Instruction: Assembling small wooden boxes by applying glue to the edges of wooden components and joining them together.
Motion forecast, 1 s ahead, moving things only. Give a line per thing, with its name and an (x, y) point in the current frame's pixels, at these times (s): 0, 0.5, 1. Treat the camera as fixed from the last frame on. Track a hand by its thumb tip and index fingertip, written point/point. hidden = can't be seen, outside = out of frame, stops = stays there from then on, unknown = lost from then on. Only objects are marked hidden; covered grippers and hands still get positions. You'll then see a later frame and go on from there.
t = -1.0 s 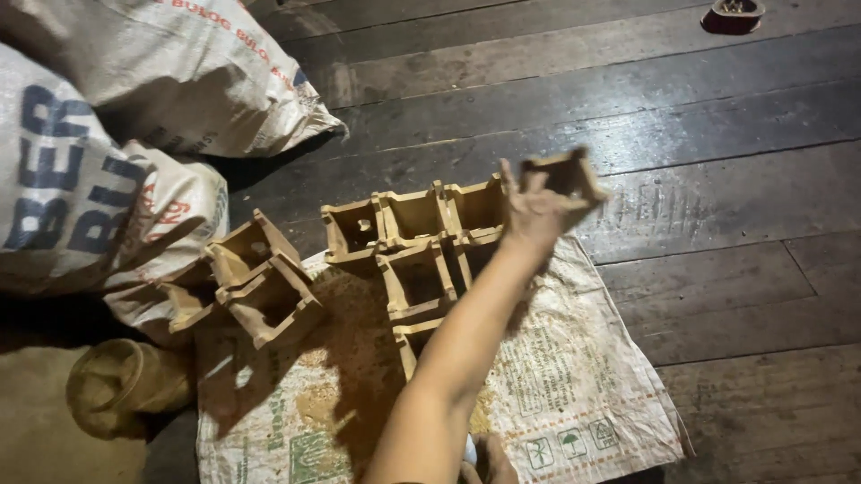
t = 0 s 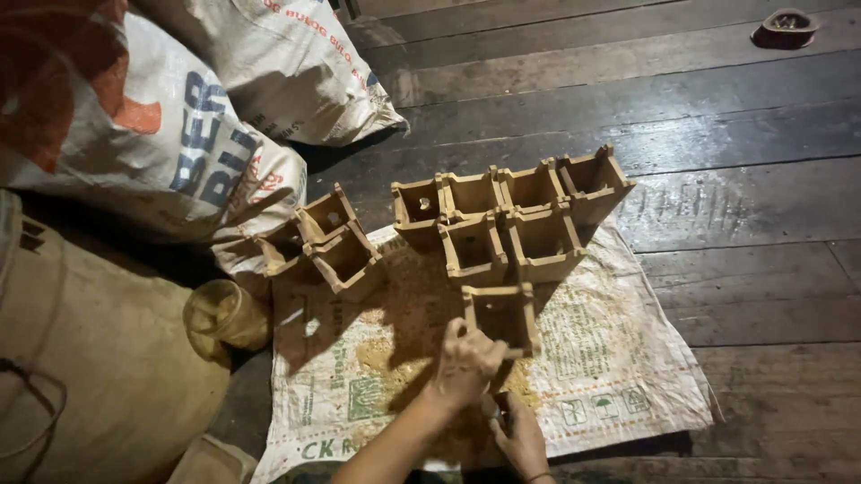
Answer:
small open wooden box: (500, 321) (637, 294) (601, 221)
left hand: (510, 347)/(489, 360) (626, 321)/(626, 328) (615, 257)/(608, 247)

